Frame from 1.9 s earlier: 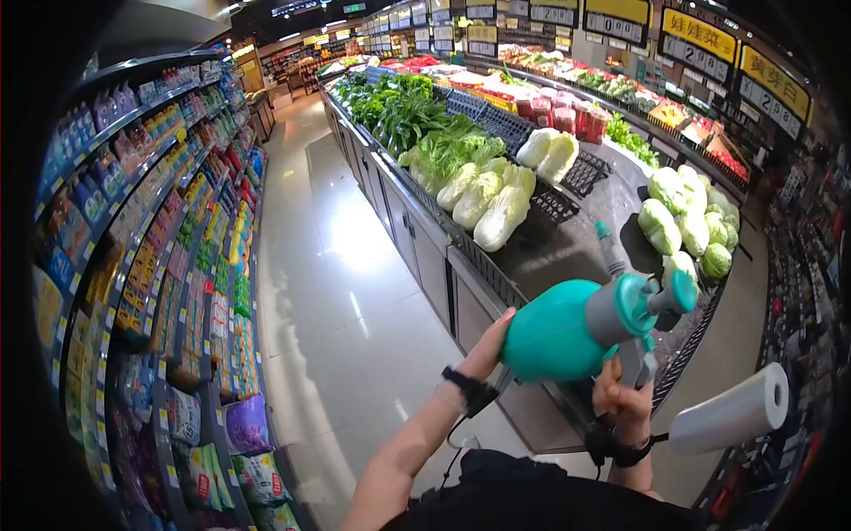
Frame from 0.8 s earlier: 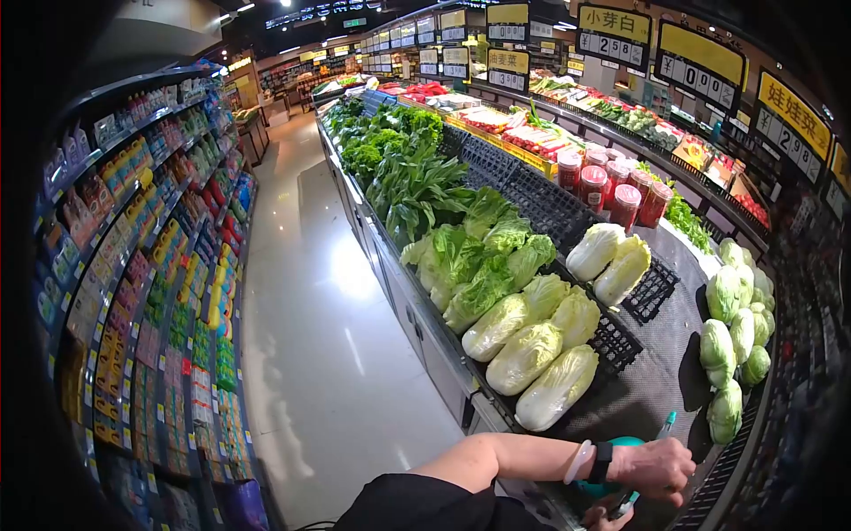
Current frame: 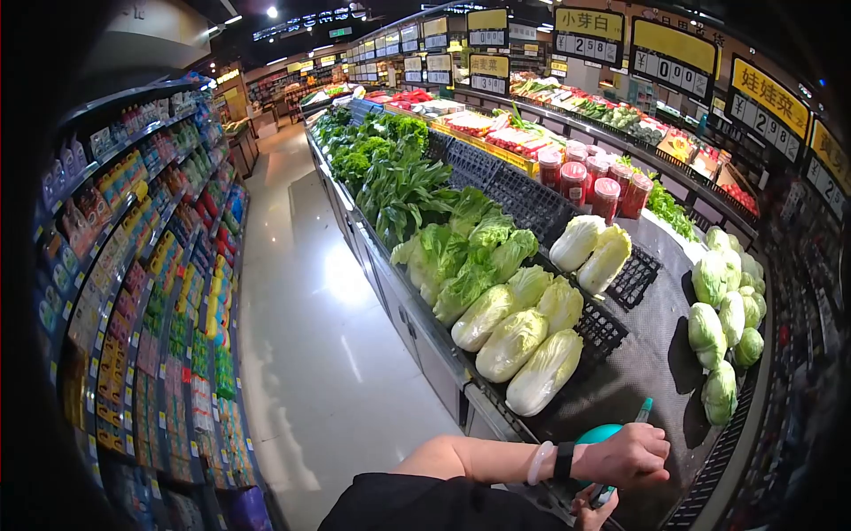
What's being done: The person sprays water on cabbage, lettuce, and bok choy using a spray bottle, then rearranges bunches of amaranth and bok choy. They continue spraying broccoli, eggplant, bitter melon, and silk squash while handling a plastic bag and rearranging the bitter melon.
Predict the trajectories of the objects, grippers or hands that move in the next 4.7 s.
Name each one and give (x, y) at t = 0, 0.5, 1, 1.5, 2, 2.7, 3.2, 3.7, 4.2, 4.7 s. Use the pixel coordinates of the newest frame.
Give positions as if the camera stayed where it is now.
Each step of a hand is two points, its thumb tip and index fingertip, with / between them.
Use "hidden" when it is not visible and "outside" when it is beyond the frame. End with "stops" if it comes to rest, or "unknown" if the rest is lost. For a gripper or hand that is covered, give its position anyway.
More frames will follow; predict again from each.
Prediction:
teal pump spray bottle: (602, 441) (621, 439) (610, 438) (619, 460) (540, 464) (397, 368) (390, 311) (424, 324) (390, 330) (325, 253)
left hand: (662, 478)/(640, 468) (709, 493)/(687, 477) (664, 475)/(646, 467) (609, 479)/(618, 429) (497, 458)/(531, 463) (375, 374)/(406, 394) (367, 321)/(391, 341) (403, 326)/(415, 352) (388, 330)/(395, 356) (315, 260)/(334, 277)
right hand: (576, 496)/(592, 491) (584, 492)/(595, 488) (579, 497)/(585, 498) (663, 479)/(632, 487) (600, 467)/(569, 485) (423, 345)/(402, 355) (414, 277)/(398, 287) (444, 298)/(424, 300) (396, 310)/(379, 303) (337, 226)/(325, 233)

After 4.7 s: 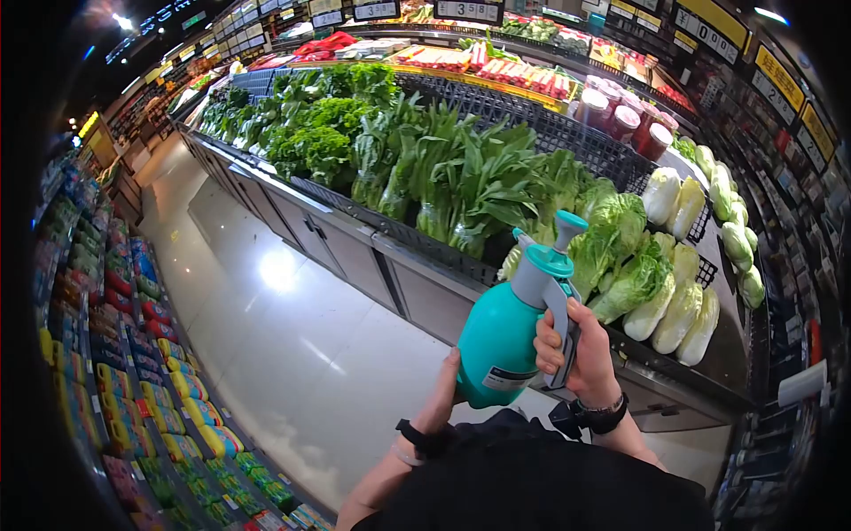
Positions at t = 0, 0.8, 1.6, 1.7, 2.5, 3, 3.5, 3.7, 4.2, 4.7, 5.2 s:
teal pump spray bottle: (505, 339) (448, 234) (353, 195) (345, 194) (396, 189) (377, 188) (304, 195) (289, 201) (283, 172) (271, 157) (247, 172)
left hand: (454, 350)/(480, 351) (410, 256)/(435, 270) (331, 220)/(357, 236) (324, 217)/(351, 232) (375, 202)/(395, 223) (359, 206)/(380, 225) (292, 221)/(313, 231) (277, 225)/(297, 236) (271, 197)/(289, 208) (257, 184)/(273, 197) (236, 199)/(252, 209)
right hand: (576, 300)/(553, 320) (493, 196)/(470, 211) (364, 152)/(349, 166) (355, 152)/(342, 166) (423, 151)/(400, 157) (397, 144)/(379, 154) (309, 143)/(297, 158) (293, 153)/(282, 166) (290, 132)/(277, 142) (277, 117)/(266, 127) (245, 134)/(238, 145)

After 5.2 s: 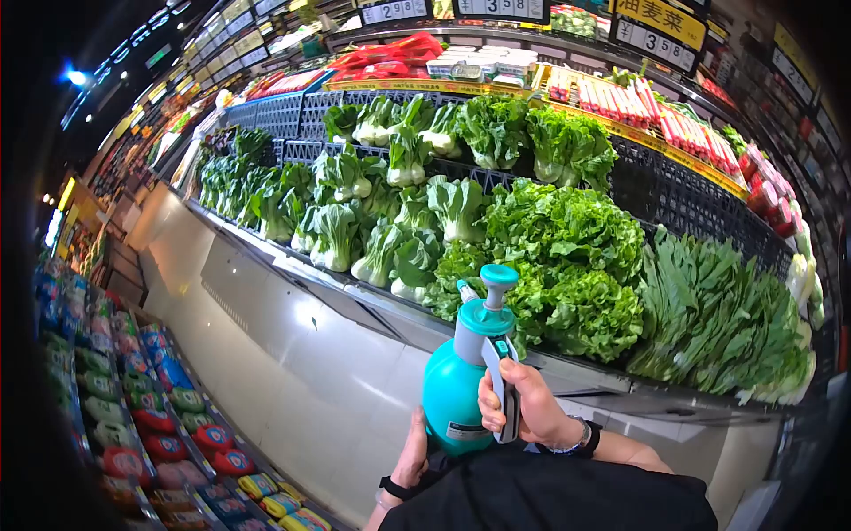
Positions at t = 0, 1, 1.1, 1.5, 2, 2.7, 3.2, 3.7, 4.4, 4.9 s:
teal pump spray bottle: (461, 388) (325, 339) (317, 327) (323, 287) (386, 266) (405, 246) (352, 204) (303, 198) (299, 219) (303, 259)
left hand: (413, 408)/(437, 403) (308, 360)/(339, 360) (297, 351)/(329, 350) (299, 314)/(326, 317) (346, 286)/(369, 293) (372, 257)/(406, 275) (327, 231)/(357, 241) (285, 232)/(314, 242) (279, 248)/(314, 256) (290, 276)/(322, 288)
right hand: (508, 362)/(493, 393) (319, 306)/(310, 328) (310, 288)/(302, 311) (336, 238)/(320, 259) (454, 225)/(414, 238) (483, 202)/(429, 207) (402, 132)/(365, 151) (328, 124)/(308, 147) (324, 148)/(300, 170) (317, 207)/(298, 224)

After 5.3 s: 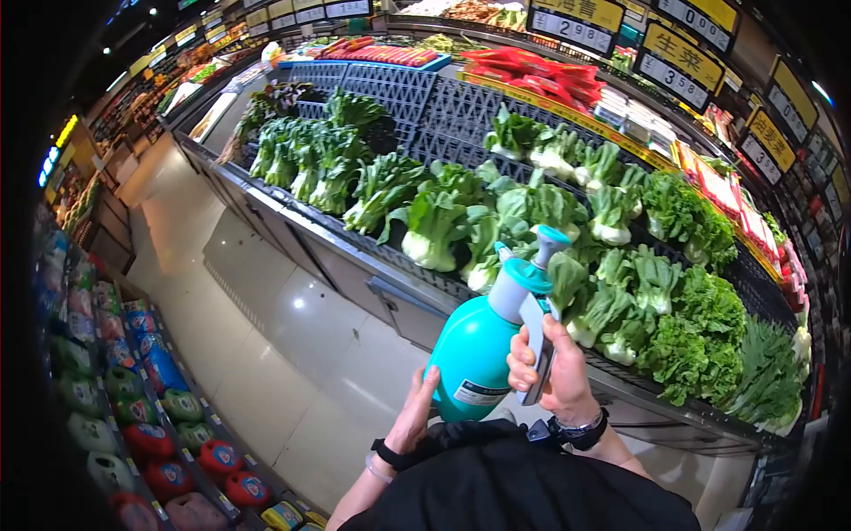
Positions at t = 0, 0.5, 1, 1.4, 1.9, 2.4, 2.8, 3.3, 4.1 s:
teal pump spray bottle: (480, 350) (433, 338) (466, 292) (478, 311) (409, 292) (310, 243) (277, 232) (260, 219) (231, 168)
left hand: (432, 368)/(435, 369) (391, 356)/(401, 359) (422, 304)/(419, 311) (437, 308)/(433, 316) (378, 292)/(387, 304) (291, 253)/(312, 270) (265, 248)/(286, 263) (252, 235)/(275, 247) (243, 209)/(263, 221)
right hand: (554, 315)/(525, 338) (498, 304)/(468, 326) (542, 286)/(511, 291) (550, 321)/(516, 321) (461, 296)/(429, 296) (332, 215)/(311, 225) (280, 192)/(266, 207) (261, 180)/(249, 194) (243, 154)/(237, 171)

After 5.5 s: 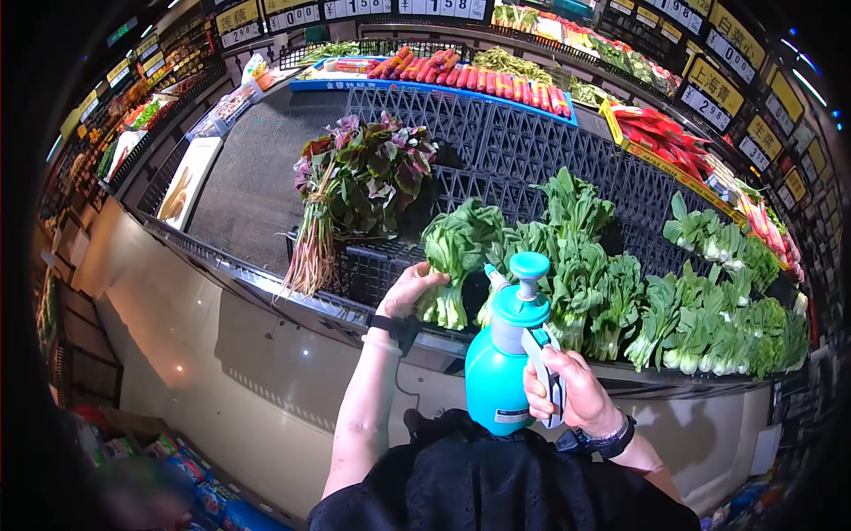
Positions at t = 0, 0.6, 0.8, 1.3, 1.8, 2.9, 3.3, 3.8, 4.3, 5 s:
teal pump spray bottle: (503, 372) (508, 364) (505, 365) (522, 354) (588, 380) (637, 390) (612, 369) (627, 347) (649, 392) (424, 318)
bunch of green bok choy: (453, 259) (449, 258) (452, 259) (451, 258) (459, 241) stops
bunch of green bok choy: (503, 256) (503, 256) (503, 256) (503, 256) (511, 273) (509, 270) (513, 266) stops
left hand: (446, 278)/(447, 272) (457, 296)/(433, 275) (455, 294)/(443, 269) (455, 298)/(429, 273) (524, 324)/(495, 285) (524, 296)/(498, 271) (525, 305)/(501, 273) (525, 306)/(499, 273) (509, 317)/(483, 286) (323, 263)/(289, 242)
right hand: (551, 349)/(537, 376) (556, 341)/(541, 368) (554, 341)/(541, 370) (577, 338)/(553, 362) (635, 379)/(616, 397) (667, 391)/(652, 407) (657, 344)/(637, 369) (688, 310)/(671, 329) (698, 382)/(681, 400) (520, 289)/(488, 318)

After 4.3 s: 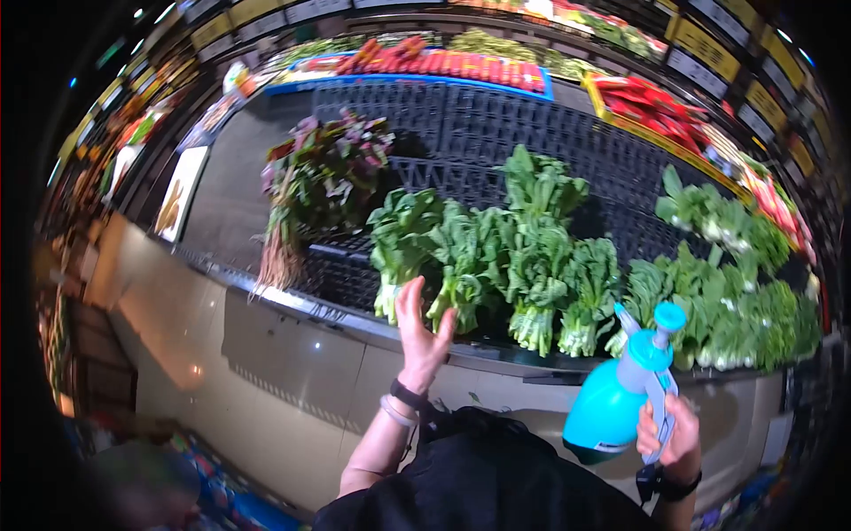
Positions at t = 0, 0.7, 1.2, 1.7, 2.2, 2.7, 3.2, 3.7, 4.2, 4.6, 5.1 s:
teal pump spray bottle: (613, 401) (332, 317) (235, 268) (263, 275) (260, 267) (288, 268) (415, 359) (548, 435) (609, 433) (598, 424) (338, 381)
left hand: (452, 312)/(420, 280) (287, 263)/(259, 245) (271, 283)/(264, 269) (280, 302)/(307, 303) (278, 302)/(301, 301) (294, 295)/(319, 296) (376, 337)/(400, 353) (496, 401)/(508, 418) (551, 392)/(564, 408) (549, 388)/(565, 397) (325, 359)/(346, 366)
right hand: (674, 394)/(652, 414) (403, 290)/(375, 320) (265, 207)/(248, 235) (231, 203)/(224, 228) (225, 185)/(227, 211) (265, 192)/(258, 224) (482, 386)/(430, 397) (645, 460)/(610, 463) (696, 469)/(670, 471) (699, 473)/(657, 468) (342, 471)/(351, 436)

